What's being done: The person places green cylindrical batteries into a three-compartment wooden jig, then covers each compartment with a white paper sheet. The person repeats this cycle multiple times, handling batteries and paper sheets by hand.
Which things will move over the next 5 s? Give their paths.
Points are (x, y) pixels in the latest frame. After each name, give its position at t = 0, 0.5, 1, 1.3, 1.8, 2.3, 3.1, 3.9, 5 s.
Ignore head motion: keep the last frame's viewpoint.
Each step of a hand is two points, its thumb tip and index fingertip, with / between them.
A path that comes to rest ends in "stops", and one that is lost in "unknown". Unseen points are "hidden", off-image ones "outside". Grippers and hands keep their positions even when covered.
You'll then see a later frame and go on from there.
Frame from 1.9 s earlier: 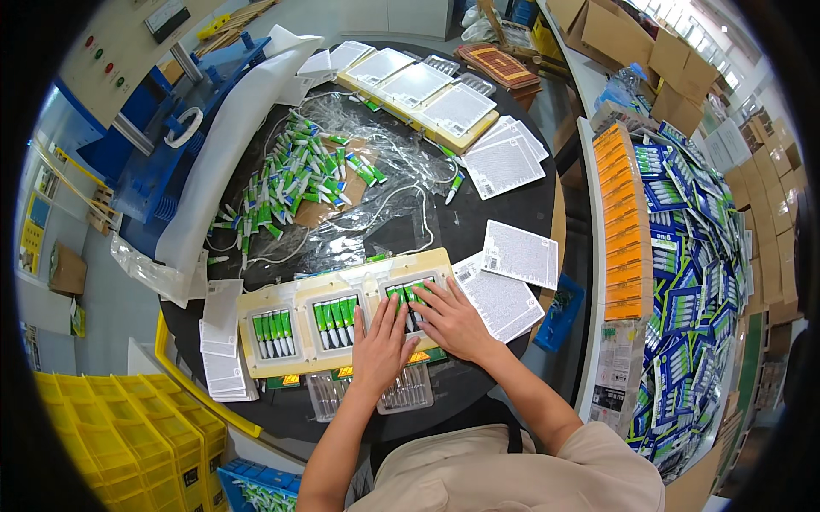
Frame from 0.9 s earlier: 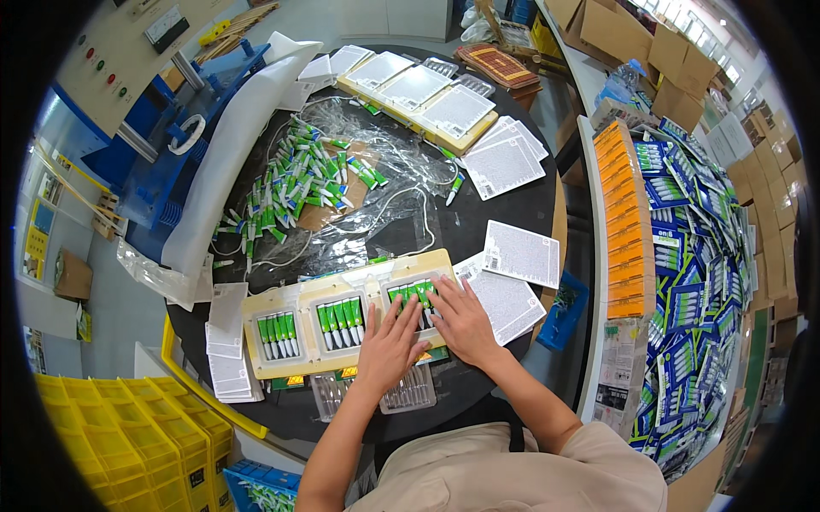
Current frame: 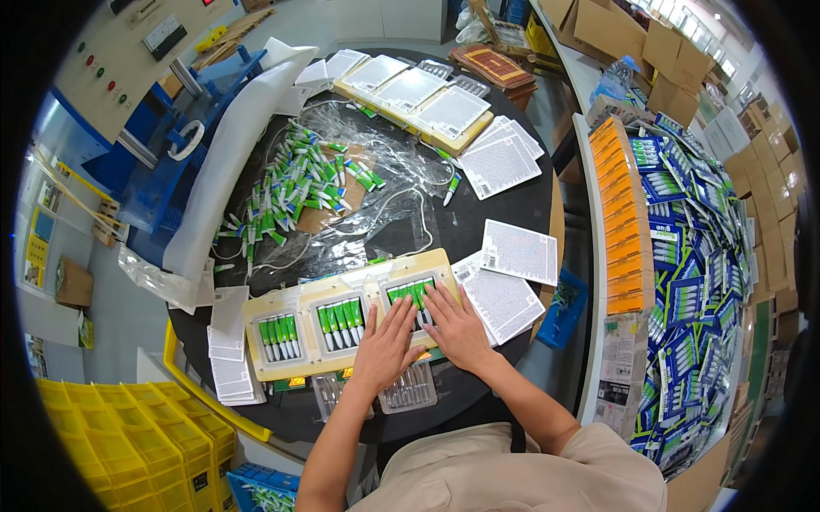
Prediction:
white printed backing card: (504, 302) (502, 296) (471, 313) (347, 334) (349, 328) stops
white printed backing card: (520, 252) (520, 252) (520, 252) (520, 252) (520, 252) (520, 248) (413, 314) (417, 311) (331, 351)
white printed backing card: (228, 316) (228, 316) (228, 316) (228, 316) (240, 317) (234, 324) (288, 342) (285, 339) (291, 336)
left hand: (425, 346)/(413, 306) (314, 400)/(299, 380) (264, 399)/(245, 371) (263, 394)/(245, 368) (261, 357)/(246, 332) (251, 358)/(243, 337) (312, 386)/(313, 364) (319, 378)/(316, 353) (318, 384)/(300, 352)
right hand: (426, 326)/(426, 297) (509, 331)/(492, 303) (492, 351)/(470, 333) (364, 374)/(345, 355) (396, 365)/(365, 344) (552, 262)/(546, 244) (420, 349)/(411, 330) (426, 354)/(408, 322) (335, 340)/(333, 301)

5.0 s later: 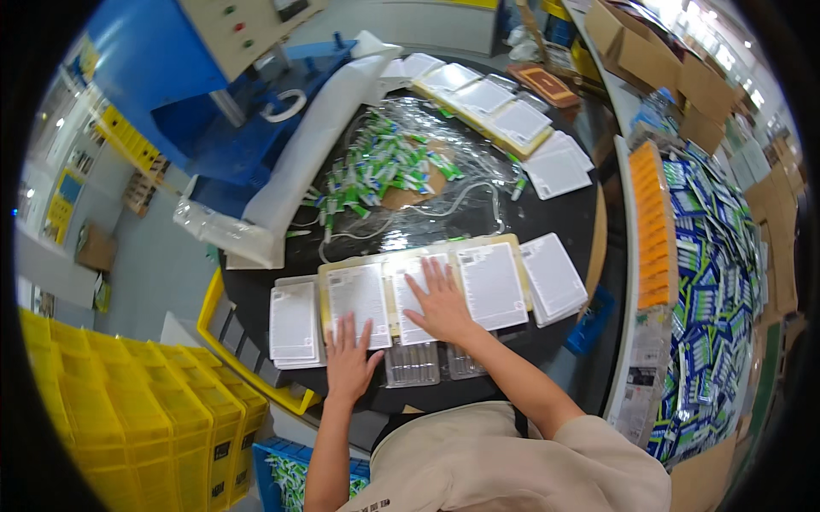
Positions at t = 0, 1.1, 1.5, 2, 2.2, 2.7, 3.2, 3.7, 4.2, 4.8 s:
white printed backing card: (422, 298) (421, 294) (347, 294) (347, 294) (347, 294) (347, 294) (341, 295) (341, 296) (334, 290) hidden
white printed backing card: (359, 305) (294, 272) (294, 272) (294, 272) (294, 272) (294, 272) (294, 272) (294, 272) (294, 272) hidden
round black turntable: (413, 219) (409, 215) (411, 212) (401, 215) (404, 216) (408, 212) (410, 216) (408, 213) (401, 210) (395, 202)
left hand: (380, 353)/(368, 320) (439, 347)/(446, 319) (355, 330)/(354, 309) (303, 350)/(312, 346) (313, 316)/(325, 316) (337, 302)/(313, 285) (369, 293)/(352, 262) (376, 283)/(366, 251) (259, 315)/(273, 306) (312, 400)/(336, 392)
right hand: (405, 310)/(408, 274) (593, 265)/(585, 268) (587, 277)/(579, 278) (541, 351)/(534, 347) (536, 355)/(528, 352) (533, 356)/(527, 355) (534, 359)/(528, 358) (559, 342)/(552, 340) (566, 317)/(560, 314) (536, 317)/(528, 312)

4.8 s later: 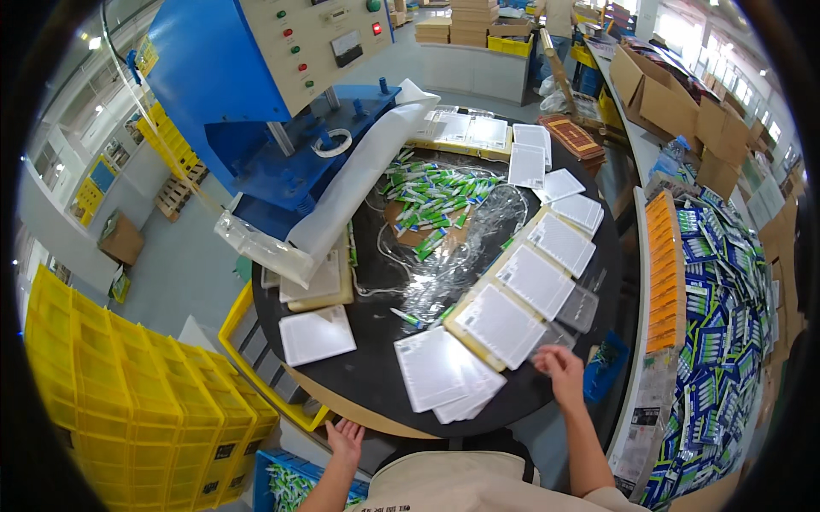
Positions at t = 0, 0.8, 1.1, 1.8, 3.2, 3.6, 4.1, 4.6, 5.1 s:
round black turntable: (424, 243) (437, 261) stops
sealed blister pack with white back: (561, 243) (505, 315) (465, 316) (436, 316) (560, 330) hidden hidden hidden hidden
sealed blister pack with white back: (534, 282) (534, 282) (534, 282) (458, 331) (560, 285) hidden hidden hidden hidden
sealed blister pack with white back: (498, 325) (498, 325) (498, 325) (391, 341) (567, 250) hidden hidden hidden hidden
clear plastic blister tray: (577, 307) (577, 307) (577, 307) (577, 307) (577, 307) (577, 307) (468, 380) (467, 381) (464, 329)
clear plastic blister tray: (551, 344) (551, 344) (551, 344) (551, 344) (551, 344) (551, 344) (422, 389) (418, 386) (415, 392)
left hand: (322, 419)/(347, 415) (276, 350)/(289, 344) (276, 365)/(274, 369) (321, 396)/(333, 394) (402, 307)/(403, 289) (421, 384)/(417, 374) (420, 417)/(419, 409) (419, 410)/(419, 410) (414, 419)/(409, 419)
right hand: (546, 356)/(539, 351) (496, 348)/(488, 319) (444, 364)/(461, 349) (435, 359)/(419, 339) (597, 308)/(594, 297) (697, 404)/(699, 402) (483, 406)/(481, 394) (480, 400)/(482, 397) (488, 361)/(483, 355)

